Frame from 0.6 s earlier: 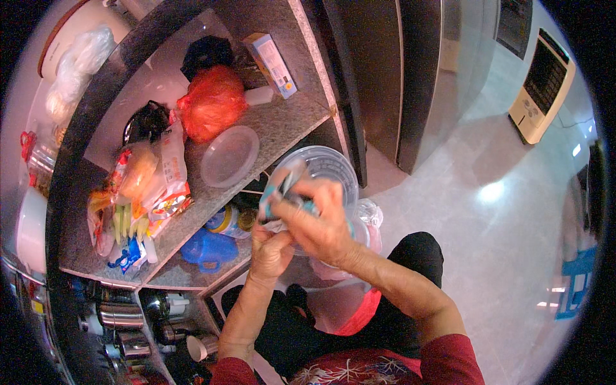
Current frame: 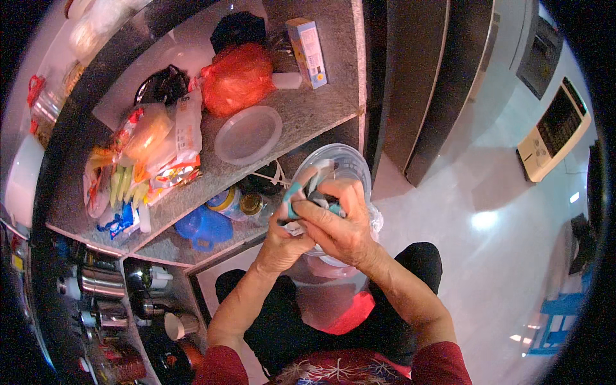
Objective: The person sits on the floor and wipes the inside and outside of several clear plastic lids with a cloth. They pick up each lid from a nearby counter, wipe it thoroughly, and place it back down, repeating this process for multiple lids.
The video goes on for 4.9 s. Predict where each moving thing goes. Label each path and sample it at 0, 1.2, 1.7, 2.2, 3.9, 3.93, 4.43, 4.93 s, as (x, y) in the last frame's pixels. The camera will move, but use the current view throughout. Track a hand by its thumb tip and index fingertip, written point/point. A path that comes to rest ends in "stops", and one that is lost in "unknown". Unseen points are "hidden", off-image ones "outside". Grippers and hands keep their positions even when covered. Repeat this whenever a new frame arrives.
clear round plastic lid: (329, 188) (330, 210) (321, 213) (293, 217) (277, 222) (278, 222) (291, 204) (283, 201)
teal and grey patterned cloth: (308, 191) (323, 184) (349, 173) (307, 170) (293, 178) (294, 179) (255, 210) (261, 194)
left hand: (322, 230)/(311, 180) (329, 230)/(328, 197) (329, 222)/(324, 186) (306, 236)/(297, 197) (285, 253)/(277, 212) (285, 252)/(277, 211) (284, 239)/(275, 209) (281, 237)/(267, 204)
right hand: (310, 215)/(306, 194) (331, 196)/(328, 180) (342, 169)/(339, 155) (307, 178)/(299, 167) (292, 177)/(286, 167) (292, 179)/(287, 169) (268, 218)/(250, 213) (277, 196)/(267, 193)

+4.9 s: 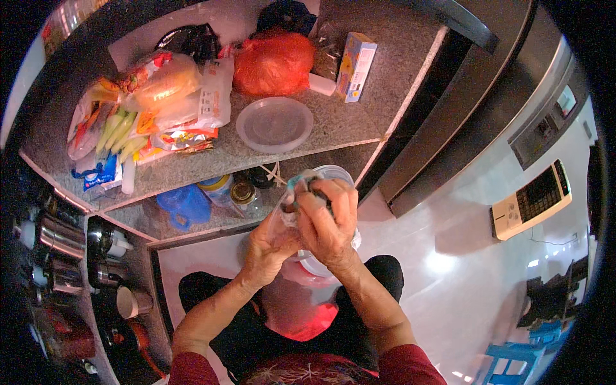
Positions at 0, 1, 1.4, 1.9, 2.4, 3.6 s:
clear round plastic lid: (314, 202) (313, 218) (313, 211) (303, 212) (313, 211) (304, 216)
teal and grey patterned cloth: (302, 191) (347, 188) (284, 210) (342, 189) (289, 191) (292, 170)
left hand: (302, 237)/(294, 201) (304, 250)/(305, 205) (301, 243)/(294, 211) (302, 241)/(297, 197) (297, 241)/(290, 200) (264, 206)/(289, 185)
right hand: (316, 197)/(313, 191) (348, 176)/(348, 168) (288, 226)/(283, 211) (343, 178)/(344, 166) (294, 210)/(293, 186) (289, 209)/(293, 175)

